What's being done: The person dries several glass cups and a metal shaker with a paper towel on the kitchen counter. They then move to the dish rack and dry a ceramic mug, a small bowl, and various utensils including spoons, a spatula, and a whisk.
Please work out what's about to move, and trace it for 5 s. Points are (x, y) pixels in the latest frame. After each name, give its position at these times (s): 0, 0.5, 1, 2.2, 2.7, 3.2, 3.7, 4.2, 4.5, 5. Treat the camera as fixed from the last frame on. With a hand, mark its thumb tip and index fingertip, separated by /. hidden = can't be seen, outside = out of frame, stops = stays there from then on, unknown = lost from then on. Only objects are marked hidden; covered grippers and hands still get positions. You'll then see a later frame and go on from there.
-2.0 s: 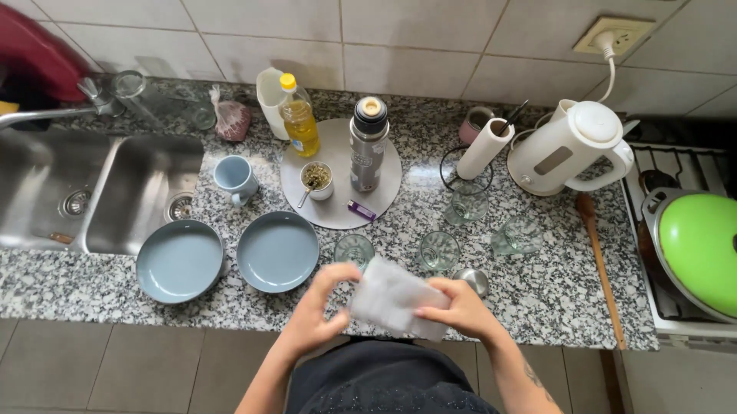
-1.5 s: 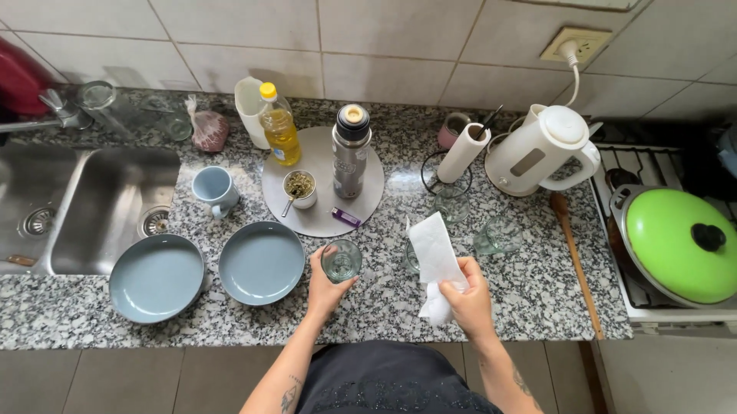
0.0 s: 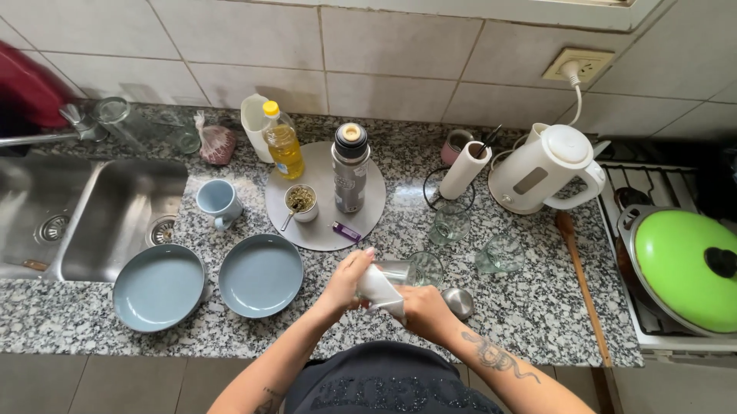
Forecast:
white paper towel: (381, 291) (394, 277) (392, 251) (422, 250) (400, 261) (403, 270) (405, 240) (405, 285) (412, 264) (431, 266)
clear drinking glass: (389, 276) (394, 264) (411, 232) (414, 234) (399, 234) (398, 241) (400, 228) (393, 263) (390, 252) (392, 285)
left hand: (371, 251)/(378, 266) (380, 274)/(377, 245) (382, 195)/(392, 200) (402, 273)/(403, 225) (372, 217)/(383, 223) (335, 210)/(389, 225) (395, 254)/(380, 219) (384, 264)/(399, 258) (393, 271)/(390, 240) (392, 323)/(414, 276)
right hand: (386, 303)/(394, 307) (372, 299)/(406, 319) (391, 254)/(384, 249) (386, 267)/(410, 276) (385, 268)/(398, 268) (395, 289)/(407, 283) (400, 231)/(407, 272) (393, 300)/(395, 286) (403, 274)/(405, 285) (408, 272)/(423, 286)

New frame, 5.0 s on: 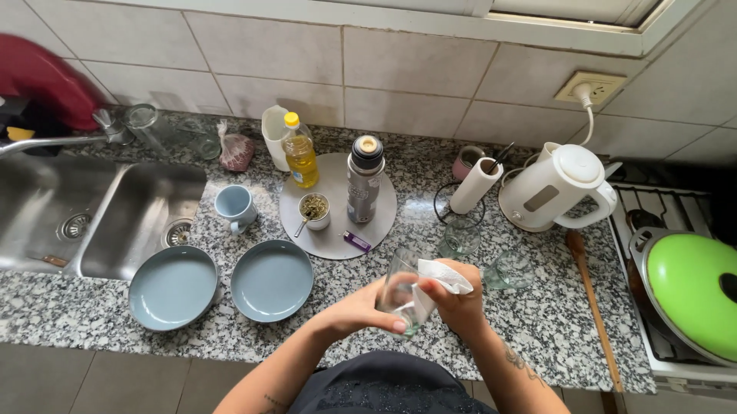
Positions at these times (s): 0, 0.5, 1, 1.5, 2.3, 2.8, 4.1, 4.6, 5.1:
white paper towel: (444, 276) (438, 263) (448, 264) (527, 273) (553, 306) (555, 299) outside outside outside
clear drinking glass: (405, 293) (410, 270) (405, 292) (367, 272) (406, 243) (409, 242) hidden hidden hidden
left hand: (406, 330)/(427, 286) (433, 309)/(408, 258) (401, 313)/(425, 297) (371, 278)/(384, 271) (416, 263)/(399, 228) (419, 264)/(395, 228) outside outside outside
right hand: (423, 280)/(436, 296) (411, 253)/(434, 278) (432, 252)/(436, 274) (570, 270)/(522, 282) (601, 301)/(555, 297) (609, 301)/(544, 294) outside outside outside

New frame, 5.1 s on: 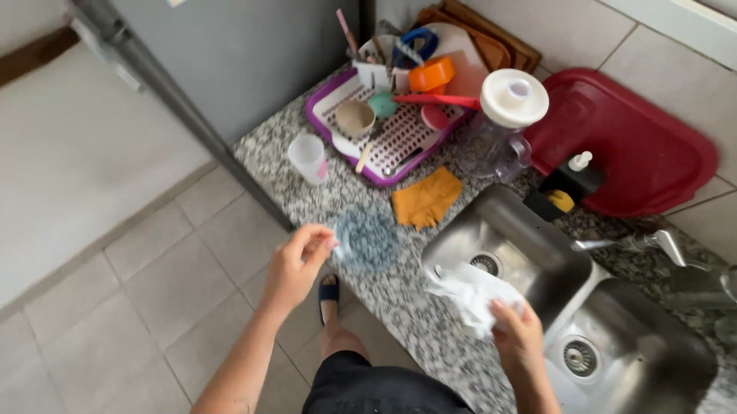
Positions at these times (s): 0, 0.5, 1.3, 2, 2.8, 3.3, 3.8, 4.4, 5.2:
white paper towel: (474, 294) (451, 254) (387, 228) (401, 170) (339, 251) (364, 276) (398, 296) (474, 305) (510, 294)
wire whisk: hidden (386, 44) (353, 19) (357, 68) (379, 209) (370, 195) (371, 197) (386, 212) (373, 211)
blue glass plate: (366, 238) (366, 238) (366, 238) (366, 238) (366, 238) (366, 238) (435, 259) (496, 281) (486, 249)
left hand: (333, 244)/(333, 240) (396, 64)/(399, 76) (338, 56)/(345, 68) (316, 99)/(326, 116) (348, 219)/(352, 217) (341, 200)/(348, 199) (340, 204)/(344, 199) (350, 215)/(356, 210) (329, 106)/(336, 99)
right hand: (492, 304)/(494, 294) (457, 262)/(468, 263) (385, 239)/(393, 229) (400, 188)/(396, 186) (347, 214)/(348, 221) (379, 251)/(387, 270) (424, 281)/(426, 285) (491, 297)/(489, 310) (509, 293)/(534, 292)

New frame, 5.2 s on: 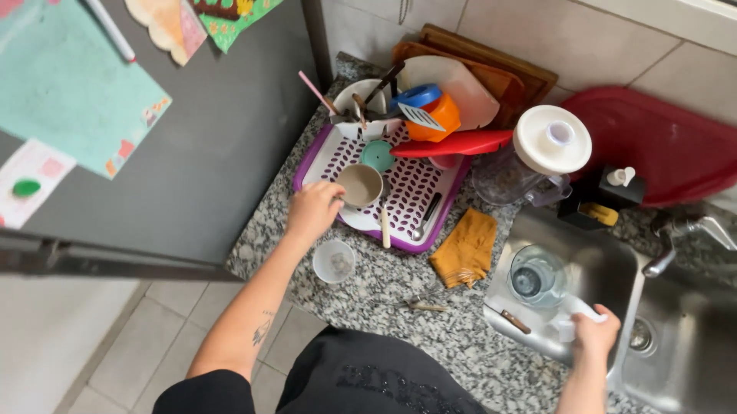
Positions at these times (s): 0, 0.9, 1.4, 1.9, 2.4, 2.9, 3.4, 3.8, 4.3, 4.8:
white paper towel: (575, 315) (488, 237) (473, 206) (512, 293) (464, 391) (536, 371) (497, 239) (484, 222) (508, 270) (490, 268)
small beige bowl: (358, 185) (389, 182) (488, 264) (482, 245) (460, 343) (469, 364) stops
small off-white bowl: hidden (349, 182) (349, 182) (349, 182) (349, 182) (371, 176) (476, 283) (485, 274) (476, 293) (457, 288)
left hand: (342, 205)/(346, 193) (377, 197)/(385, 189) (448, 287)/(464, 288) (455, 272)/(468, 272) (439, 343)/(459, 327) (363, 203)/(366, 198) (468, 292)/(485, 294) (470, 318)/(483, 319) (466, 347)/(489, 240) (450, 305)/(469, 252)
right hand: (574, 317)/(597, 306) (461, 255)/(495, 239) (522, 252)/(495, 234) (549, 309)/(523, 293) (476, 360)/(484, 356) (552, 375)/(550, 368) (510, 302)/(507, 265) (530, 286)/(515, 270) (505, 301)/(501, 288) (453, 306)/(427, 281)

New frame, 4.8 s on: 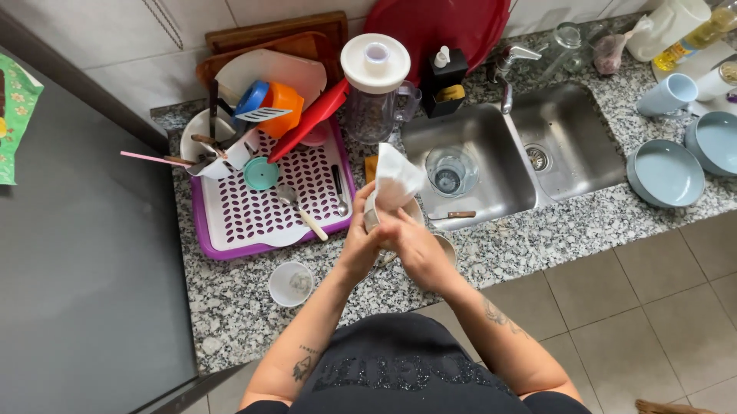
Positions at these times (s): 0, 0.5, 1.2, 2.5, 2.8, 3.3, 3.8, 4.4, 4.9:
white paper towel: (395, 178) (396, 203) (434, 236) (541, 277) (532, 297) (502, 295) (510, 283) (393, 264) (406, 235)
small beige bowl: (443, 250) (443, 250) hidden hidden (440, 258) (424, 240) (445, 251) stops
small off-white bowl: (391, 215) (386, 233) (438, 242) (469, 254) (502, 241) (465, 253) hidden hidden hidden
left hand: (391, 227)/(377, 182) (361, 220)/(388, 190) (440, 231)/(443, 193) (473, 267)/(467, 226) (455, 253)/(425, 245) (416, 264)/(421, 282) (477, 269)/(454, 262) (367, 242)/(366, 238) (299, 202)/(297, 210)
right hand: (391, 225)/(363, 226) (353, 318)/(357, 233) (451, 336)/(428, 276) (541, 265)/(522, 274) (529, 251)/(524, 252) (491, 267)/(490, 271) (495, 268)/(490, 270) (406, 254)/(397, 238) (421, 228)/(427, 225)

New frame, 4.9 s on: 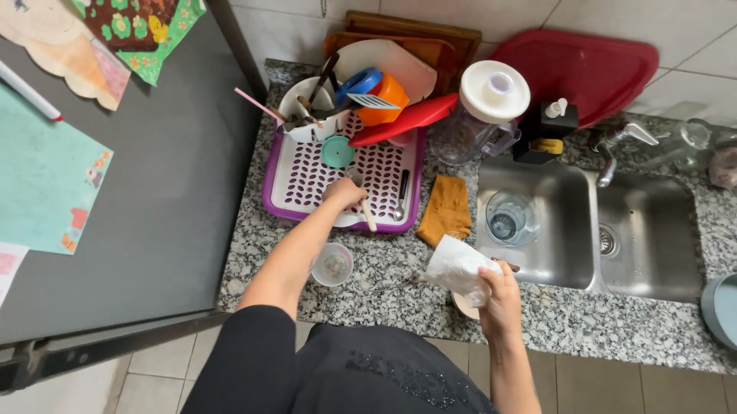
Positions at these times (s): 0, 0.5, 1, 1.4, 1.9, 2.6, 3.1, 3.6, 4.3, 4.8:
white paper towel: (461, 269) (449, 185) (512, 198) (483, 210) (461, 232) (442, 253) (472, 242) (436, 178) (478, 191) (501, 204)
cream-handled spoon: (363, 201) (444, 200) (485, 232) (483, 213) (478, 209) (289, 113) (260, 86) (344, 215) (416, 253) hidden
wooden-handled spoon: hidden hidden hidden hidden hidden hidden (306, 102) (417, 158) (435, 221) (253, 108)
left hand: (364, 195)/(359, 202) (451, 217)/(444, 219) (472, 260)/(470, 272) (468, 252)/(465, 255) (452, 247)/(437, 260) (298, 108)/(295, 120) (301, 76)/(302, 77) (378, 185)/(382, 179) (430, 239)/(418, 241) (294, 134)/(259, 109)
right hand: (479, 269)/(485, 267) (476, 199)/(482, 181) (544, 194)/(513, 205) (507, 205)/(481, 204) (469, 224)/(453, 234) (454, 242)/(441, 256) (495, 234)/(476, 245) (483, 170)/(440, 154) (472, 175)/(465, 201) (507, 186)/(487, 214)

